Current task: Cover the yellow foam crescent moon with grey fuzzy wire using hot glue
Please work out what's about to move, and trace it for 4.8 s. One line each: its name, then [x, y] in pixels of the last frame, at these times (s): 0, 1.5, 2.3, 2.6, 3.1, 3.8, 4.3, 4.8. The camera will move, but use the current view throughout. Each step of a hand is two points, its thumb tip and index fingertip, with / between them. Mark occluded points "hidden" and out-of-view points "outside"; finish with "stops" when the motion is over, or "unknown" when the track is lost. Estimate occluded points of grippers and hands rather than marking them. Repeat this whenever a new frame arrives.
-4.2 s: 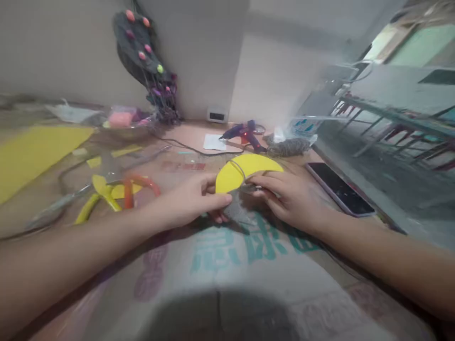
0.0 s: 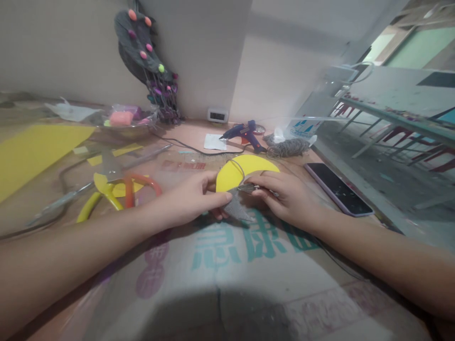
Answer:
small thread snips with pink handles: [252, 188] [253, 189] [254, 188] [254, 188] [253, 189] [254, 189] [259, 217] [256, 223]
left hand: [237, 197]/[240, 193] [237, 199]/[238, 195] [236, 197]/[238, 194] [236, 196]/[237, 194] [236, 198]/[237, 197] [236, 198]/[239, 196] [240, 196]/[237, 199] [233, 187]/[223, 203]
right hand: [254, 192]/[244, 185] [254, 193]/[244, 185] [255, 193]/[245, 184] [255, 195]/[245, 186] [255, 193]/[244, 186] [255, 191]/[247, 186] [246, 216]/[251, 221] [241, 221]/[253, 227]

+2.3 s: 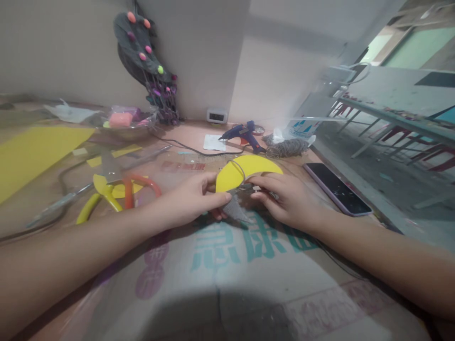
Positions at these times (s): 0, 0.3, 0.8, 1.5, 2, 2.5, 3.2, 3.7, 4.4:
small thread snips with pink handles: [253, 189] [253, 188] [252, 189] [253, 189] [259, 218] [256, 223] [257, 222] [259, 220] [253, 192]
left hand: [235, 197]/[237, 195] [236, 196]/[236, 194] [235, 199]/[237, 197] [235, 199]/[238, 197] [239, 196]/[237, 199] [232, 187]/[222, 203] [234, 194]/[226, 203] [232, 190]/[227, 202] [238, 199]/[240, 196]
right hand: [254, 194]/[244, 185] [254, 195]/[245, 187] [254, 193]/[244, 187] [254, 192]/[246, 187] [245, 216]/[250, 221] [240, 221]/[253, 228] [241, 220]/[252, 225] [242, 219]/[253, 224] [256, 198]/[246, 190]

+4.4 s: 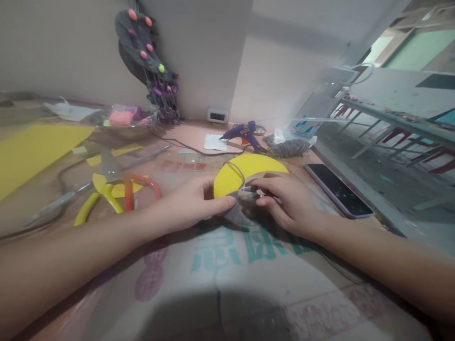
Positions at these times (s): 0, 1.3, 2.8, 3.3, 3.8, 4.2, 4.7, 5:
yellow foam crescent partly wrapped in grey yarn: [237, 170] [235, 176] [236, 177] stops
left hand: [239, 200]/[241, 197] [238, 205]/[238, 201] [238, 204]/[237, 200] [238, 209]/[239, 204] stops

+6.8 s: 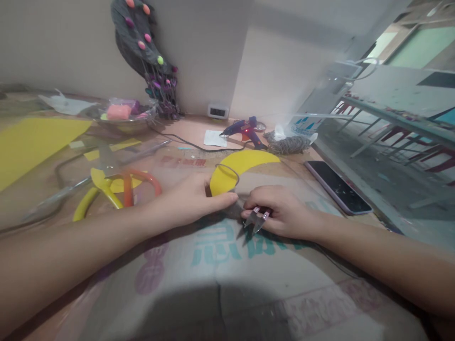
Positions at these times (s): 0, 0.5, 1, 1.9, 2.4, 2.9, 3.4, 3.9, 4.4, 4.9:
small thread snips with pink handles: [257, 219] [260, 218] [266, 204] [251, 190] [249, 192] [251, 187] stops
right hand: [242, 216]/[248, 218] [245, 213]/[250, 216] [254, 204]/[252, 205] [253, 194]/[248, 189] [251, 194]/[247, 192] [254, 190]/[249, 187] [251, 192]/[247, 187] [254, 189]/[247, 186] [251, 191]/[246, 187] [251, 191]/[245, 187]

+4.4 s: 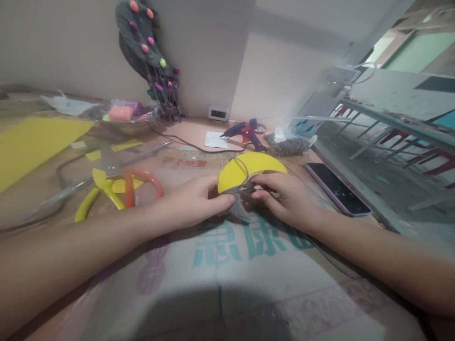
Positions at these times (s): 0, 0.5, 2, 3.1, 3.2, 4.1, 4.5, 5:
small thread snips with pink handles: [252, 189] [252, 189] [253, 189] [261, 196] [263, 199] [257, 219] stops
left hand: [235, 200]/[234, 206] [236, 200]/[239, 203] [234, 199]/[234, 204] [239, 197]/[233, 203] [239, 195]/[233, 203] [239, 190]/[234, 196] [242, 196]/[237, 200] [239, 189]/[237, 195]
right hand: [252, 192]/[247, 188] [252, 192]/[246, 188] [252, 192]/[248, 190] [251, 204]/[256, 193] [247, 208]/[253, 199] [247, 213]/[249, 216] [245, 217]/[249, 219] [244, 216]/[250, 218]

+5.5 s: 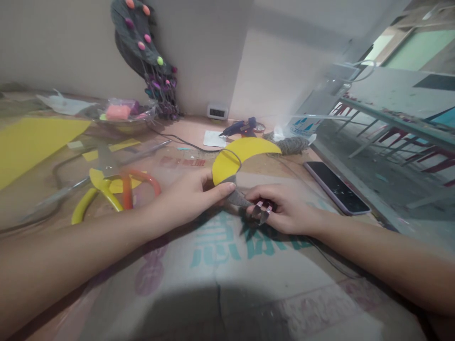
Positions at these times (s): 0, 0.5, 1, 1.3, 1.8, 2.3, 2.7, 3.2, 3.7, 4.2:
yellow foam crescent partly wrapped in grey yarn: [232, 155] [228, 151] [244, 152] [244, 155] [240, 155] [238, 157] [238, 158] [240, 157] [239, 162] [240, 162]
small thread snips with pink handles: [260, 211] [263, 201] [265, 202] [264, 194] [252, 186] [250, 188] [250, 187] [252, 185] [250, 187] [249, 188]
left hand: [237, 186]/[231, 195] [237, 193]/[220, 209] [238, 194]/[239, 197] [238, 193]/[239, 196] [234, 198]/[232, 203] [235, 199]/[232, 206] [236, 200]/[232, 206] [236, 197]/[231, 205] [236, 201]/[226, 212] [237, 199]/[227, 210]
right hand: [251, 209]/[247, 212] [249, 201]/[247, 210] [246, 205]/[247, 208] [257, 204]/[248, 190] [254, 190]/[245, 180] [252, 191]/[242, 183] stops

